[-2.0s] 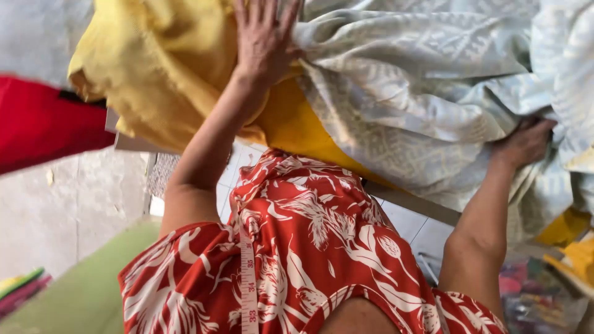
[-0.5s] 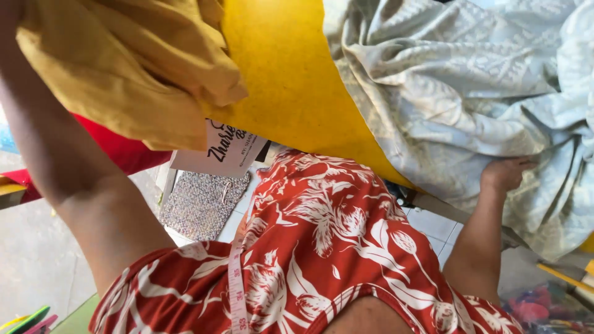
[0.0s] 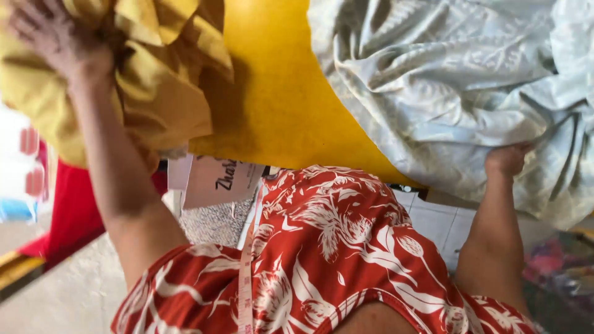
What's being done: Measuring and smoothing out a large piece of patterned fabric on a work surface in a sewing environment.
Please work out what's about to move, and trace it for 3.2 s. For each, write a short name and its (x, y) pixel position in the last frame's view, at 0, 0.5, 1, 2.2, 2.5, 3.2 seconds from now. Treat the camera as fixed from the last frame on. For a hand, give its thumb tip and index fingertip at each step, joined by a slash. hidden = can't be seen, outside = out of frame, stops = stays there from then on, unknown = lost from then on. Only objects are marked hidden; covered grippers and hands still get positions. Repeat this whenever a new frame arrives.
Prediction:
yellow cloth: (116, 74) (65, 169) stops
pale blue patterned fabric: (459, 88) (435, 85) (365, 53) (385, 41) (388, 39) (366, 19)
black-handled scissors: hidden hidden (90, 23) (463, 64) (461, 66) (456, 57)
right hand: (517, 139)/(540, 142) (489, 115)/(513, 109) (414, 87)/(423, 68) (453, 66)/(449, 75) (453, 61)/(446, 73) (449, 53)/(447, 64)

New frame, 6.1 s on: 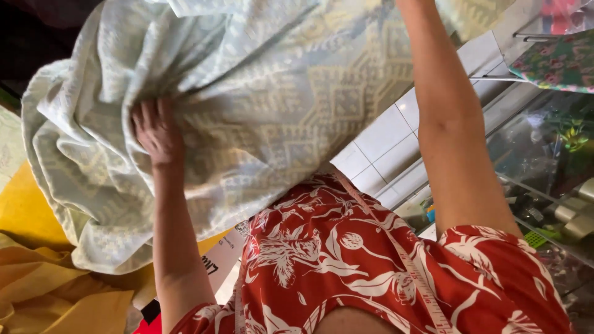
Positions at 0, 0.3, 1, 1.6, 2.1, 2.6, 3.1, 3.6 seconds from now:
pale blue patterned fabric: (223, 116) (219, 114) (214, 114) (215, 112) (222, 113) (215, 130) stops
black-handled scissors: hidden (399, 25) outside (436, 1) (388, 41) (425, 36) (278, 145) (75, 217)
left hand: (165, 102)/(166, 102) (200, 106)/(191, 95) (243, 160)/(228, 126) (291, 126)/(279, 91) (291, 130)/(281, 94) (291, 131)/(279, 96) (270, 151)/(263, 133) (123, 186)/(135, 186)

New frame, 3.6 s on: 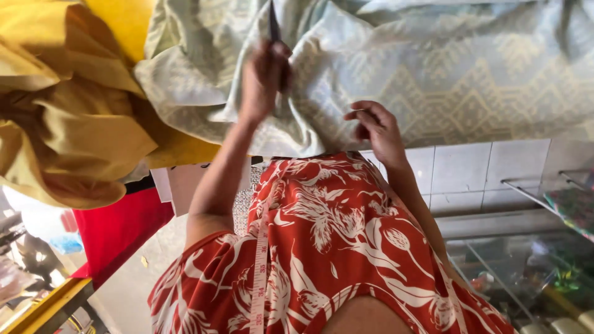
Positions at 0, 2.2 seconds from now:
pale blue patterned fabric: (353, 74) (382, 46)
left hand: (279, 47)/(285, 57) (455, 82)/(471, 46)
right hand: (358, 114)/(352, 108) outside

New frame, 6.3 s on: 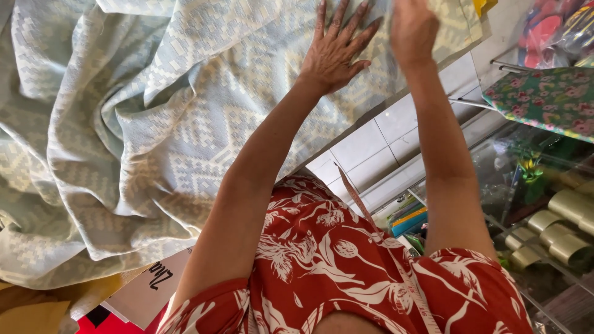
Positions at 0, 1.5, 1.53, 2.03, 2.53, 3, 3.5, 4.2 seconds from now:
pale blue patterned fabric: (200, 116) (172, 122) stops
pink measuring tape: (401, 264) (365, 286) (364, 285) (321, 297) (333, 305) (389, 285) (471, 321) (471, 321)
left hand: (374, 60)/(381, 19) (258, 220)/(256, 203) (259, 203)/(256, 183) (228, 188)/(202, 156) (225, 185)/(205, 154) (276, 128)/(260, 93) (293, 102)/(273, 52) (303, 101)/(279, 61)
right hand: (394, 3)/outside (359, 172)/(369, 173) (361, 170)/(371, 170) (329, 186)/(328, 186) (362, 168)/(365, 164) (384, 125)/(386, 114) outside (448, 139)/(453, 152)

